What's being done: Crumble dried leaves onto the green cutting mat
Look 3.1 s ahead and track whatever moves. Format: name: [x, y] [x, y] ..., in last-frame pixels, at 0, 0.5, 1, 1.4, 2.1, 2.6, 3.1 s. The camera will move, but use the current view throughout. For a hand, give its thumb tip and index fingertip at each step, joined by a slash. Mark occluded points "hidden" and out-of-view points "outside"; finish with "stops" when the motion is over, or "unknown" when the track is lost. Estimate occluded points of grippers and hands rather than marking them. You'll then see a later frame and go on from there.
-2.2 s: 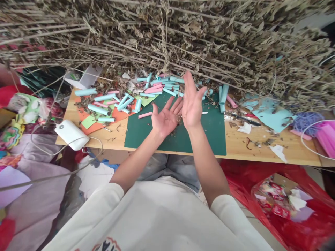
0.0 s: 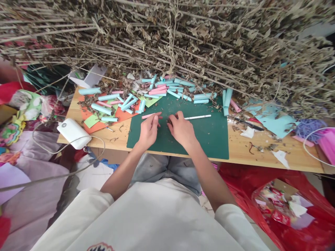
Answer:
clump of crumbled dried leaves: [163, 123] [165, 121] [156, 112] [155, 114] hidden hidden hidden
left hand: [157, 116]/[162, 113] [165, 109]/[179, 110] [153, 99]/[164, 99] [154, 101]/[165, 100] [167, 104]/[174, 96] [154, 105]/[155, 94] [160, 104]/[170, 95]
right hand: [168, 123]/[170, 119] [168, 120]/[164, 119] [182, 124]/[178, 120] [179, 138]/[176, 139] [157, 113]/[157, 97] [153, 116]/[155, 90] [160, 111]/[167, 84]

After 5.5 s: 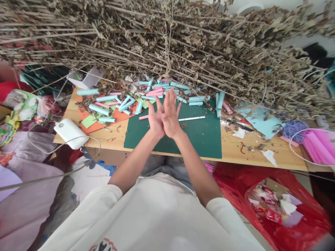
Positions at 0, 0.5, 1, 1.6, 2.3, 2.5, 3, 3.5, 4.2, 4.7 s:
left hand: [150, 102]/[166, 93] [153, 104]/[170, 93] [155, 107]/[175, 106] [148, 105]/[167, 99] [171, 128]/[170, 122] [170, 125]/[168, 122] [169, 125]/[167, 121] [171, 127]/[169, 124] [170, 126]/[170, 123] [169, 122]/[168, 120]
right hand: [156, 112]/[166, 88] [158, 112]/[167, 88] [190, 99]/[178, 78] [164, 126]/[162, 120] [171, 126]/[170, 125] [174, 123]/[173, 123] [173, 124]/[173, 122] [172, 125]/[171, 123] [172, 126]/[171, 123] [174, 124]/[176, 120]

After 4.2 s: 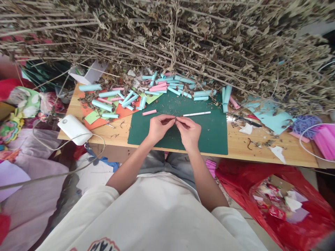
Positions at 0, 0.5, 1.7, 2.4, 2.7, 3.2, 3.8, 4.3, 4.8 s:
left hand: [175, 121]/[175, 118] [174, 117]/[172, 115] [176, 120]/[173, 117] [171, 122]/[177, 114] [165, 119]/[171, 116] [171, 121]/[176, 115] [172, 120]/[174, 118] [173, 120]/[172, 116] [170, 120]/[172, 119]

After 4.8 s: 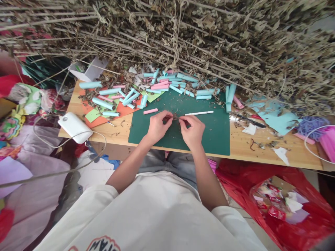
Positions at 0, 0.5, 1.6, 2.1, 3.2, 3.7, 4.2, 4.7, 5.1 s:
right hand: [181, 120]/[177, 119] [180, 117]/[176, 116] [182, 118]/[181, 116] [178, 114]/[176, 112] [179, 119]/[176, 116] [180, 118]/[177, 117] [181, 119]/[180, 117] [179, 122]/[176, 121] [177, 119]/[176, 115]

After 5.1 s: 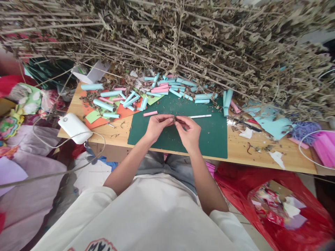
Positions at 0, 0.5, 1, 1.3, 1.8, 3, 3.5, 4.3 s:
left hand: [175, 120]/[174, 116] [175, 121]/[174, 117] [176, 122]/[176, 119] [175, 120]/[178, 117] [169, 120]/[176, 117] [180, 125]/[180, 119] [177, 129]/[177, 122] [177, 125]/[176, 120]
right hand: [177, 122]/[175, 118] [177, 122]/[176, 122] [179, 124]/[175, 125] [182, 121]/[178, 120] [182, 119]/[177, 118] [181, 124]/[180, 123] [178, 126]/[178, 124] [179, 123]/[175, 123]

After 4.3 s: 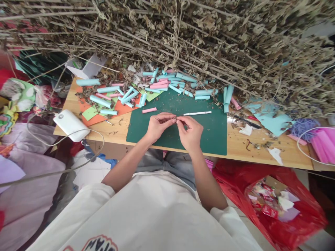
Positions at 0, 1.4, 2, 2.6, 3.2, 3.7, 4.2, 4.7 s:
left hand: [177, 122]/[176, 117] [176, 119]/[176, 114] [175, 118]/[173, 114] [173, 116]/[171, 113] [175, 118]/[173, 116] [178, 119]/[176, 116] [177, 119]/[174, 115] [175, 117]/[174, 115]
right hand: [178, 120]/[175, 120] [179, 119]/[178, 113] [181, 118]/[179, 116] [182, 117]/[181, 116] [181, 118]/[180, 118] [177, 119]/[176, 117] [179, 119]/[178, 115] [182, 115]/[182, 114]

